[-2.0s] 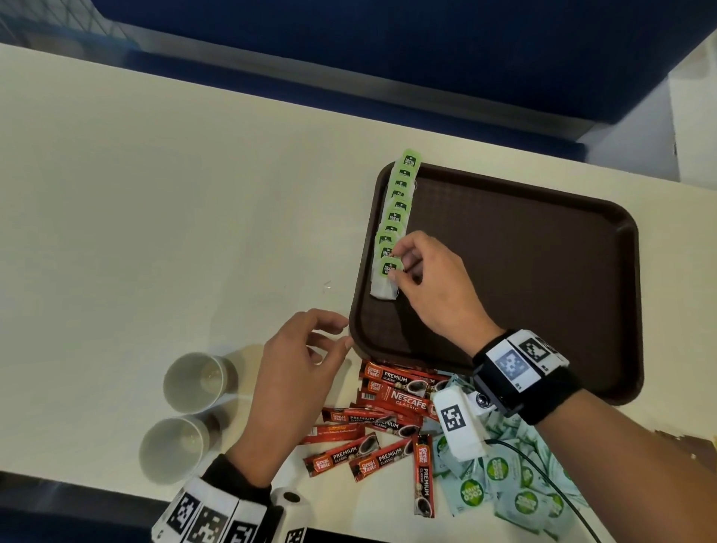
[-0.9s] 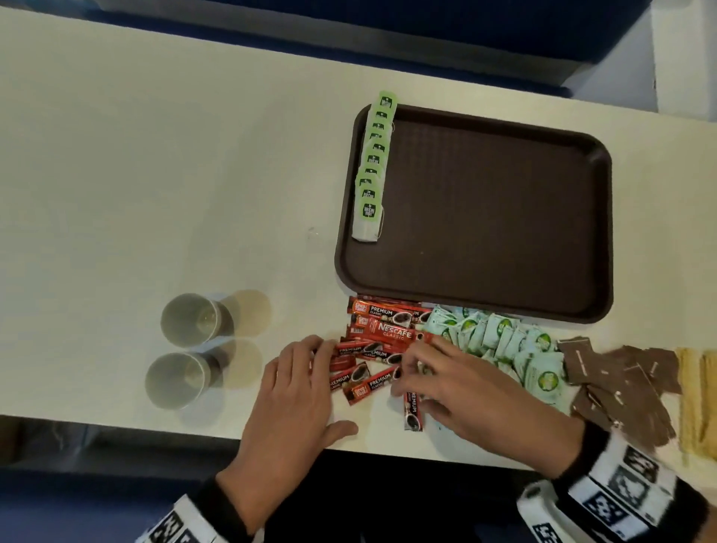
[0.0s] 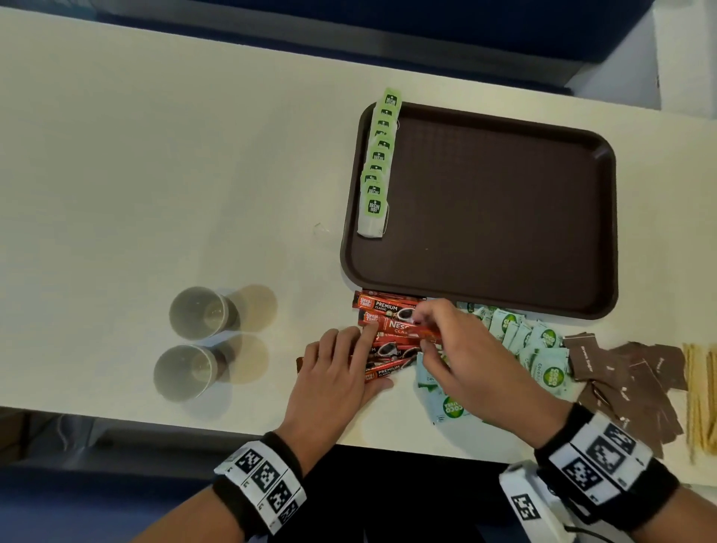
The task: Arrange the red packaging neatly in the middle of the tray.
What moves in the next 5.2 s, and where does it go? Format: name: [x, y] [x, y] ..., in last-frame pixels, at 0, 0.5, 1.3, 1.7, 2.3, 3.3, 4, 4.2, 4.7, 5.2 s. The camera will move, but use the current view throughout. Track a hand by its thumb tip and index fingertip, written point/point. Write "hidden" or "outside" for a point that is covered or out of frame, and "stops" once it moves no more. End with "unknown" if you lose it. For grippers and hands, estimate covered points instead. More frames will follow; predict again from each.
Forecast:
red Premium coffee stick: hidden hidden [478, 226] [503, 198] hidden [415, 125] [419, 122] [426, 119] stops
red Premium coffee stick: hidden hidden [447, 210] [480, 181] [490, 147] [377, 113] [387, 119] [397, 125] [436, 134] [435, 137]
red Premium coffee stick: hidden hidden [423, 205] [464, 181] [473, 151] [360, 120] [371, 125] [382, 129] [406, 128] [373, 131]
red Nescafe Classic stick: [399, 327] [388, 323] [452, 258] [456, 249] [468, 215] [381, 180] [389, 186] [395, 192] [412, 195] [383, 193]
left hand: [390, 376]/[362, 326] [380, 353]/[369, 339] [435, 212]/[445, 231] [477, 186]/[476, 198] [487, 158]/[489, 166] [378, 115]/[379, 130] [383, 118]/[390, 138] [392, 126]/[395, 137] [419, 129]/[423, 143] [385, 126]/[388, 140]
right hand: [420, 342]/[413, 323] [414, 338]/[410, 314] [460, 236]/[445, 228] [470, 206]/[469, 192] [491, 195]/[487, 189] [419, 129]/[419, 117] [426, 124]/[421, 117] [428, 122]/[425, 112] [454, 125]/[452, 111] [450, 138]/[460, 129]

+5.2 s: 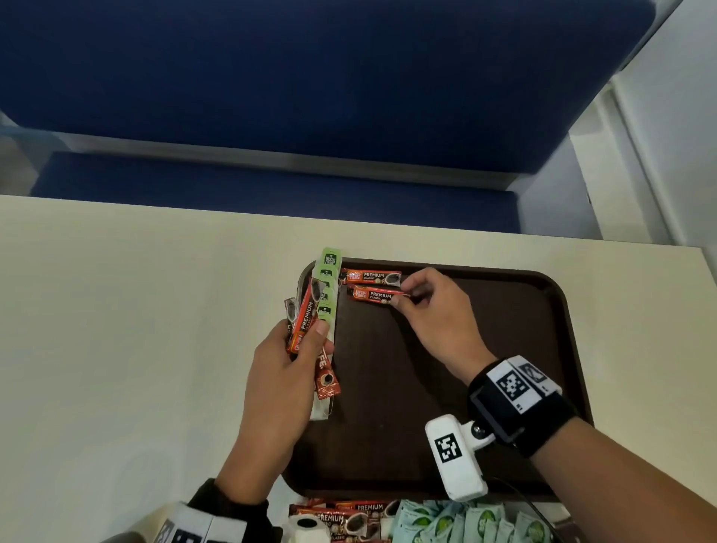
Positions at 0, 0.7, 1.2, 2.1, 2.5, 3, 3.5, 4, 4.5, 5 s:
red Premium coffee stick: [305, 317] [302, 318] [327, 321] [370, 309] stops
red Premium coffee stick: hidden hidden hidden [296, 316] [294, 318] [294, 316] [363, 316] [368, 312] [378, 335] [370, 326]
red Nescafe Classic stick: [325, 371] [320, 372] [335, 380] [319, 362] [316, 363] [317, 363] [358, 389] [331, 379] [311, 369] [309, 371]
left hand: [316, 316]/[324, 320] [313, 320]/[316, 319] [342, 322]/[346, 335] [323, 313]/[327, 319] [319, 315]/[324, 321] [318, 314]/[323, 318] [393, 335]/[384, 316] [347, 309]/[353, 322] [321, 321]/[323, 323] [317, 321]/[320, 325]
right hand: [395, 297]/[404, 287] [382, 297]/[377, 288] [347, 290]/[342, 272] [384, 313]/[383, 299] [376, 310]/[378, 297] [373, 306]/[376, 292] [359, 320]/[357, 306] [392, 323]/[386, 307] [397, 332]/[394, 327] [376, 328]/[379, 317]

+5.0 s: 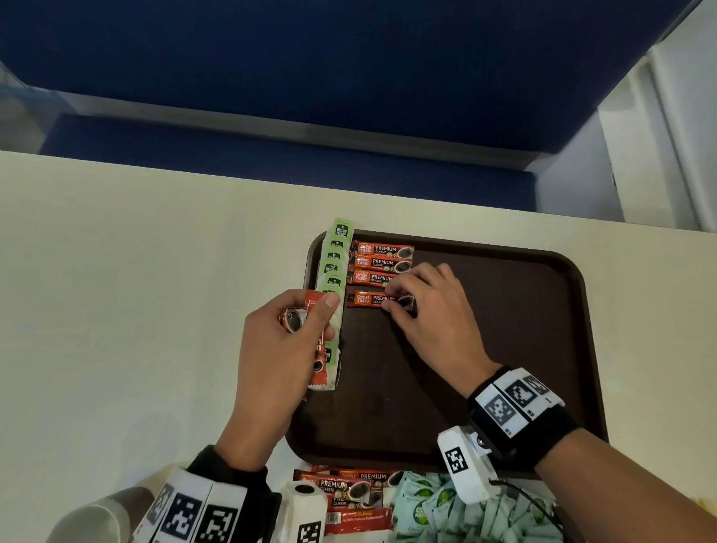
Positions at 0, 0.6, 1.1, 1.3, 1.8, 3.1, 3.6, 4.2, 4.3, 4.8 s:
red Nescafe Classic stick: [318, 339] [322, 336] [357, 334] [369, 345] [383, 322] [373, 312] stops
red Premium coffee stick: hidden hidden hidden hidden hidden hidden [349, 349] [375, 334] [384, 335] [390, 323]
left hand: [327, 290]/[329, 294] [333, 284]/[335, 289] [375, 287]/[365, 281] [371, 295]/[367, 296] [324, 308]/[319, 306] [320, 291]/[320, 311] [333, 278]/[363, 278] [346, 307]/[340, 315] [357, 315]/[348, 319] [371, 351]/[357, 348]
right hand: [385, 302]/[390, 291] [384, 297]/[390, 280] [373, 327]/[371, 289] [375, 337]/[374, 303] [398, 321]/[392, 314] [392, 308]/[388, 298] [357, 370]/[352, 358] [396, 352]/[388, 333] [397, 346]/[385, 329] [398, 322]/[397, 317]

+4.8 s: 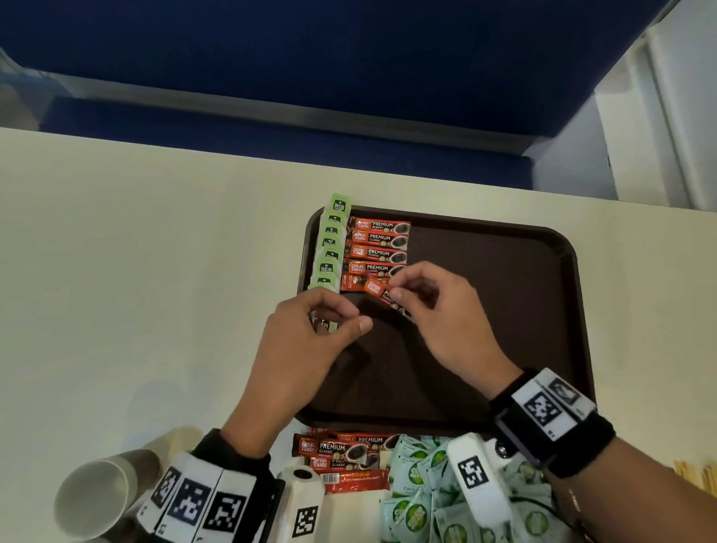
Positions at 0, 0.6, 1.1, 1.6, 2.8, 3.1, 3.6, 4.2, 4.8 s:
red Premium coffee stick: [387, 294] [371, 309] [364, 299] [366, 298] [372, 299] stops
red Premium coffee stick: [322, 322] [297, 318] [291, 319] hidden [366, 303] [375, 318] [366, 314] [366, 315] [374, 317]
red Nescafe Classic stick: [355, 481] [355, 481] [355, 481] [355, 481] [355, 481] [355, 481] [355, 481] [355, 481] [352, 496]
left hand: [368, 316]/[355, 314] [338, 309]/[328, 310] [331, 306]/[322, 309] [306, 286]/[326, 288] [372, 304]/[359, 296] [341, 301]/[327, 290] [326, 316]/[317, 305] [318, 346]/[324, 341] [346, 514]/[346, 452]
right hand: [394, 291]/[393, 286] [374, 312]/[375, 301] [369, 302]/[370, 291] [371, 300]/[368, 294] [378, 315]/[376, 297] [382, 323]/[381, 315] [378, 319]/[378, 312] [371, 332]/[370, 324] [378, 500]/[376, 448]

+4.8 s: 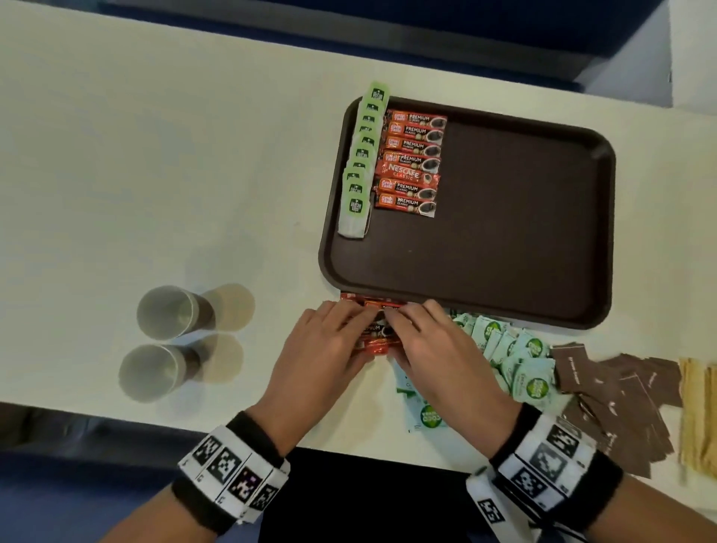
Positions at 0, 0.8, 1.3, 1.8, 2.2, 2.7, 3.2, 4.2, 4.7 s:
red Premium coffee stick: hidden hidden hidden [433, 217] [510, 127] [481, 108] [420, 157] [414, 128] [415, 130]
red Nescafe Classic stick: [375, 347] hidden hidden [405, 256] [411, 245] [396, 258] [355, 247] [350, 231] [352, 228]
red Premium coffee stick: hidden hidden hidden [365, 223] [368, 218] [373, 213] [318, 213] [312, 199] [312, 195]
left hand: [368, 363]/[371, 315] [343, 354]/[348, 320] [323, 365]/[345, 328] [363, 237]/[374, 248] [403, 228]/[417, 234] [413, 215]/[413, 217] [353, 210]/[345, 228] [346, 194]/[335, 212] [349, 190]/[335, 215]
right hand: [397, 357]/[398, 315] [407, 354]/[367, 303] [387, 361]/[372, 322] [403, 260]/[405, 242] [415, 247]/[415, 224] [406, 254]/[405, 244] [417, 231]/[414, 220] [432, 207]/[431, 193] [439, 210]/[435, 188]

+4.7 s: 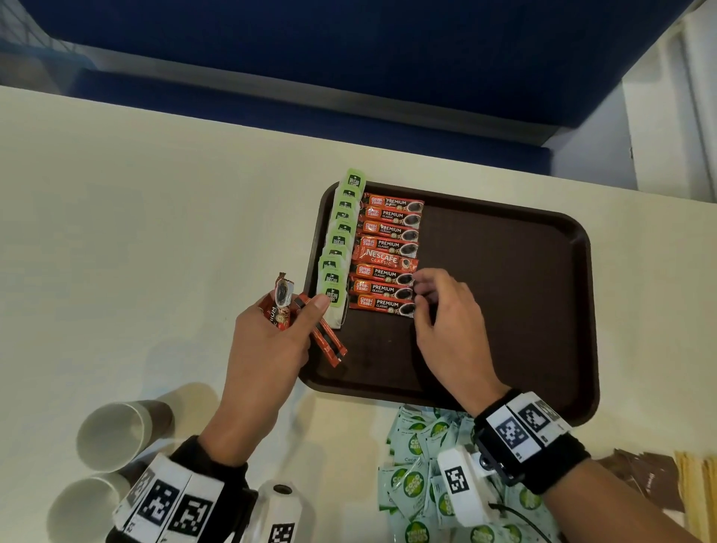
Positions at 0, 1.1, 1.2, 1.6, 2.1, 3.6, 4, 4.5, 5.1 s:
red Nescafe Classic stick: [325, 336] [360, 314] [378, 309] [382, 322] [385, 333] hidden hidden [375, 320] [375, 320]
red Premium coffee stick: [281, 302] [308, 288] [308, 290] [315, 304] [300, 311] [349, 329] [360, 341] [381, 344] [383, 339]
red Premium coffee stick: hidden hidden hidden hidden hidden hidden hidden [313, 328] [294, 327]
left hand: [321, 294]/[306, 325] [349, 284]/[345, 303] [347, 282]/[343, 301] [352, 298]/[350, 308] [338, 305]/[339, 303] [378, 337]/[354, 319] [398, 351]/[387, 336] [359, 344]/[356, 354] [332, 333]/[329, 333]
right hand: [419, 299]/[414, 277] [375, 327]/[370, 310] [388, 321]/[390, 307] [395, 341]/[398, 325] [404, 335]/[396, 329] [374, 305]/[359, 296] [387, 311]/[376, 314] [410, 342]/[409, 325] [400, 344]/[399, 334]

